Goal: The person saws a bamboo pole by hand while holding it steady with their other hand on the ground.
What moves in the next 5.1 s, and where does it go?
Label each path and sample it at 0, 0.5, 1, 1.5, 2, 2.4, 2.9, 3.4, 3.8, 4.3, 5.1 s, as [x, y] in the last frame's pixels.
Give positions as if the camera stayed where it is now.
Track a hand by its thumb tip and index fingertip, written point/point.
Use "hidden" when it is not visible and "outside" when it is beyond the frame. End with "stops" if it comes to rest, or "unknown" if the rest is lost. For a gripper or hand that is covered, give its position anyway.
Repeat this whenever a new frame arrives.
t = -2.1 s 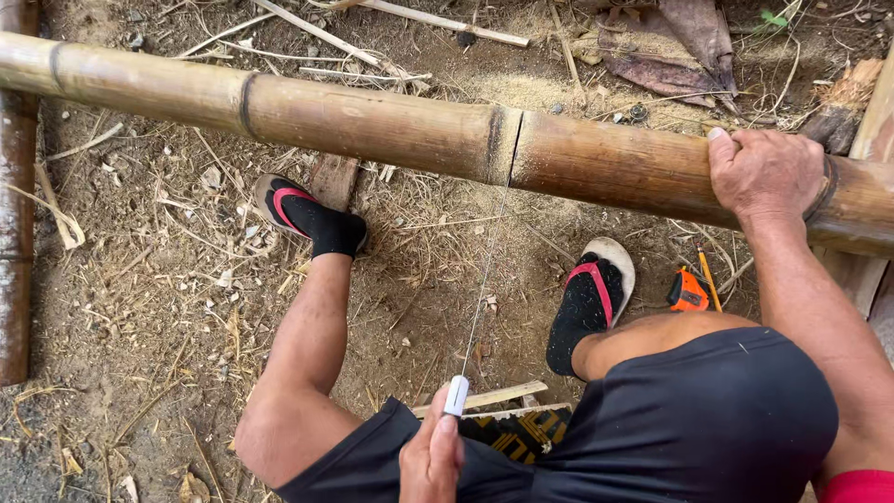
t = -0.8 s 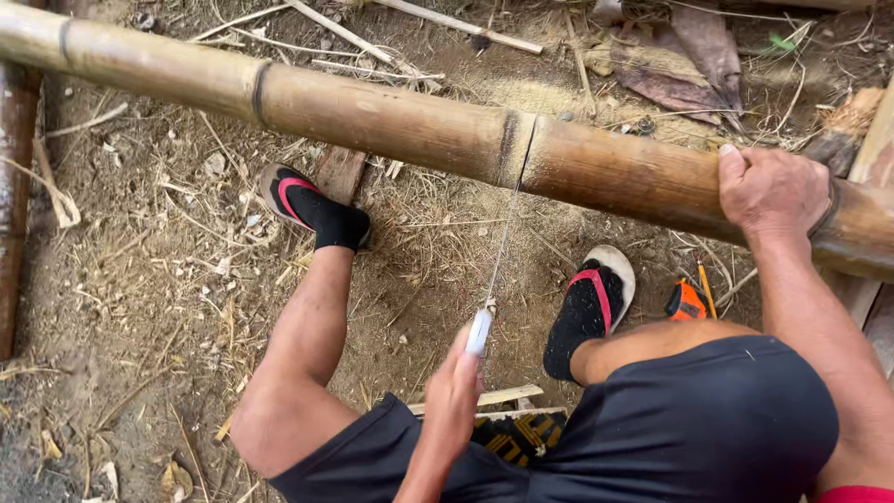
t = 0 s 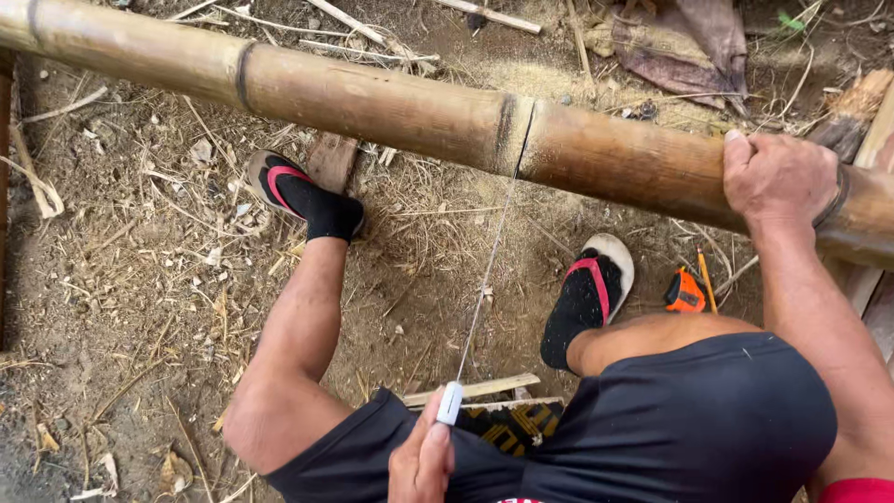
hand saw with white handle: [453, 391] [510, 185] [478, 305] [504, 223] [473, 331] [489, 268] [505, 202] [450, 380] [505, 206] [491, 254] [500, 220]
left hand: [436, 426]/[442, 387] [500, 199]/[502, 191] [464, 332]/[476, 331] [496, 231]/[508, 252] [461, 345]/[472, 355] [473, 290]/[484, 304] [498, 214]/[506, 237] [440, 391]/[455, 386] [493, 223]/[503, 252] [482, 269]/[492, 280] [496, 225]/[504, 248]
right hand: [743, 146]/[750, 158] [744, 138]/[749, 160] [744, 138]/[749, 154] [742, 127]/[752, 147] [741, 138]/[748, 151] [753, 140]/[751, 145] [739, 132]/[741, 143] [744, 130]/[750, 144] [737, 128]/[744, 146] [733, 127]/[743, 145] [733, 137]/[740, 151]

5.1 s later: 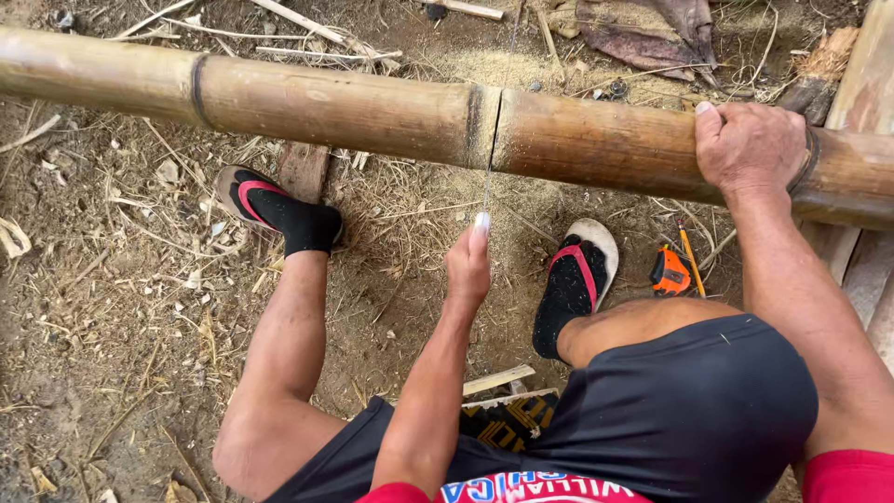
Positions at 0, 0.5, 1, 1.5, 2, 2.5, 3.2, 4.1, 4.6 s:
hand saw with white handle: [482, 218] [451, 325] [460, 316] [483, 196] [473, 239] [484, 204] [434, 409] [469, 245] [432, 414]
left hand: [478, 225]/[488, 246] [438, 354]/[441, 324] [449, 348]/[449, 317] [469, 214]/[471, 197] [462, 268]/[464, 247] [474, 236]/[473, 217] [418, 439]/[426, 402] [457, 270]/[455, 250] [420, 437]/[425, 402]
right hand: [713, 116]/[720, 130] [725, 111]/[730, 118] [713, 108]/[728, 129] [715, 115]/[725, 129] [717, 127]/[724, 126] [708, 123]/[723, 134] [712, 135]/[722, 147] [704, 131]/[713, 139] [715, 125]/[726, 141]

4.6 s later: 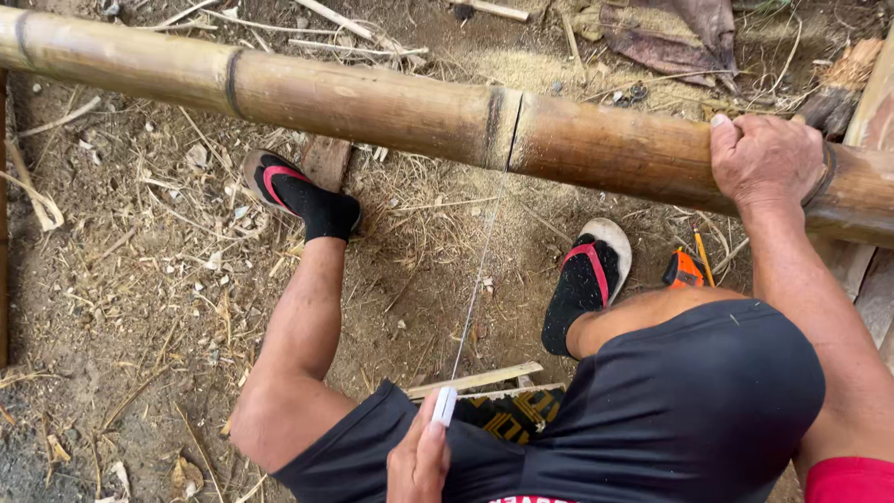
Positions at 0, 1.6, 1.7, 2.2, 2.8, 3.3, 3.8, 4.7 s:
hand saw with white handle: [447, 395] [490, 233] [506, 185] [464, 327] [456, 378] [492, 238] [501, 188] [488, 234]
left hand: [435, 416]/[440, 385] [480, 264]/[484, 262] [498, 207]/[502, 212] [452, 345]/[457, 323] [445, 389]/[448, 361] [473, 267]/[477, 250] [487, 215]/[490, 211] [473, 266]/[475, 252]

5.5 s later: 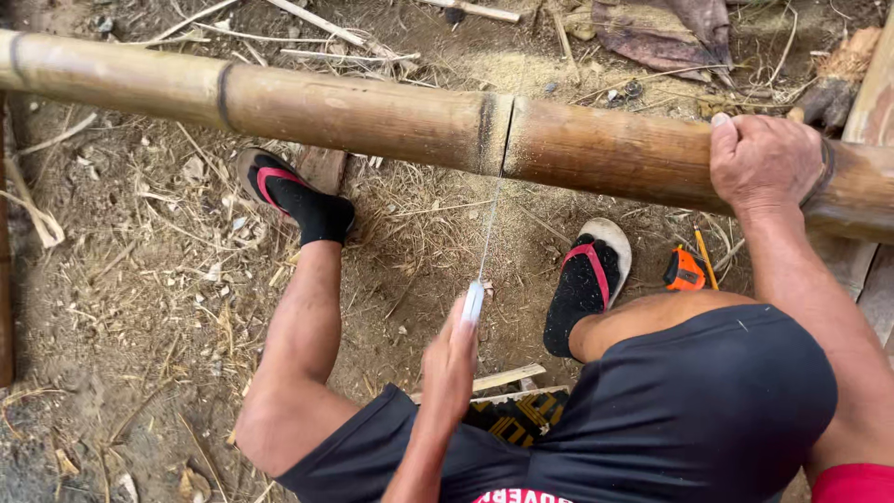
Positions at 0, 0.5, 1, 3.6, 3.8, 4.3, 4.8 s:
hand saw with white handle: [475, 291] [499, 179] [483, 258] [472, 315] [472, 321] [495, 193] [446, 358]
left hand: [461, 327]/[463, 302] [484, 199]/[500, 220] [472, 284]/[471, 267] [466, 358]/[466, 325] [463, 350]/[464, 319] [483, 210]/[495, 210] [440, 391]/[445, 362]
right hand: [734, 134]/[737, 146] [736, 125]/[739, 134] [729, 137]/[732, 144] outside/[739, 445] outside/[731, 400] [610, 195]/[641, 74] [600, 216]/[609, 116]

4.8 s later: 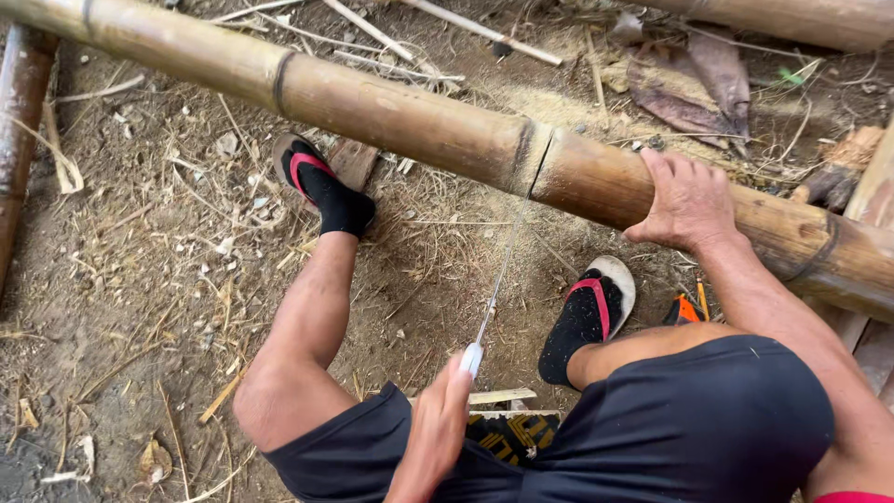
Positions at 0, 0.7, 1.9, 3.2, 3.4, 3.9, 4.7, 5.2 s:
hand saw with white handle: [474, 351] [479, 339] [523, 219] [517, 205] [491, 286] [519, 214] [512, 229] [510, 223]
left hand: [464, 381]/[472, 355] [466, 357]/[475, 363] [512, 231]/[519, 257] [511, 225]/[514, 249] [479, 305]/[485, 315] [511, 232]/[516, 253] [500, 240]/[509, 264] [502, 226]/[508, 258]
right hand: [626, 242]/[646, 151] [631, 232]/[646, 143] [632, 234]/[650, 144] [629, 223]/[649, 140] [624, 231]/[646, 143] [626, 235]/[643, 153] [624, 237]/[641, 149] [619, 225]/[638, 143]

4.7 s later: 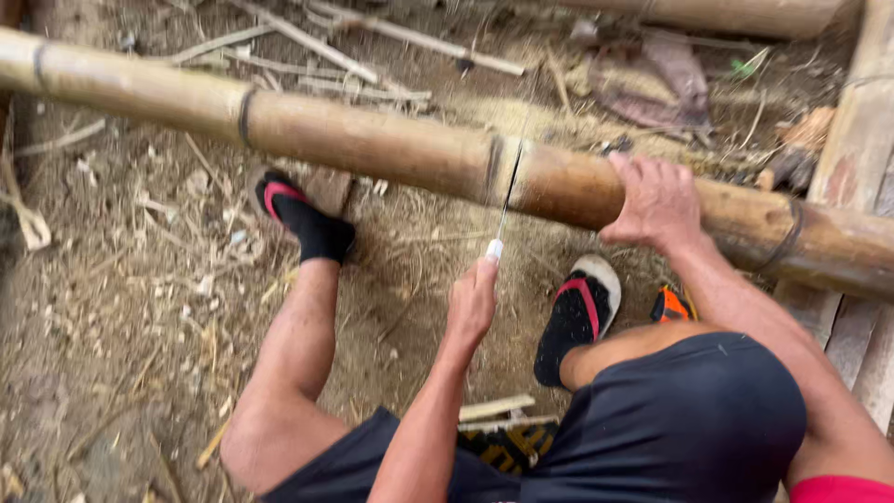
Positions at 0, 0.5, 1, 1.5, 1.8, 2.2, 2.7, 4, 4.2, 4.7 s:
hand saw with white handle: [494, 246] [493, 238] [447, 394] [476, 307] [482, 285] [477, 305] [500, 214] [497, 223] [490, 254] [501, 218]
left hand: [484, 259]/[495, 281] [485, 243]/[494, 274] [437, 406]/[447, 391] [463, 325]/[475, 334] [478, 300]/[483, 302] [459, 321]/[475, 332] [494, 224]/[501, 231] [488, 236]/[497, 261] [479, 272]/[487, 292] [493, 223]/[504, 254]

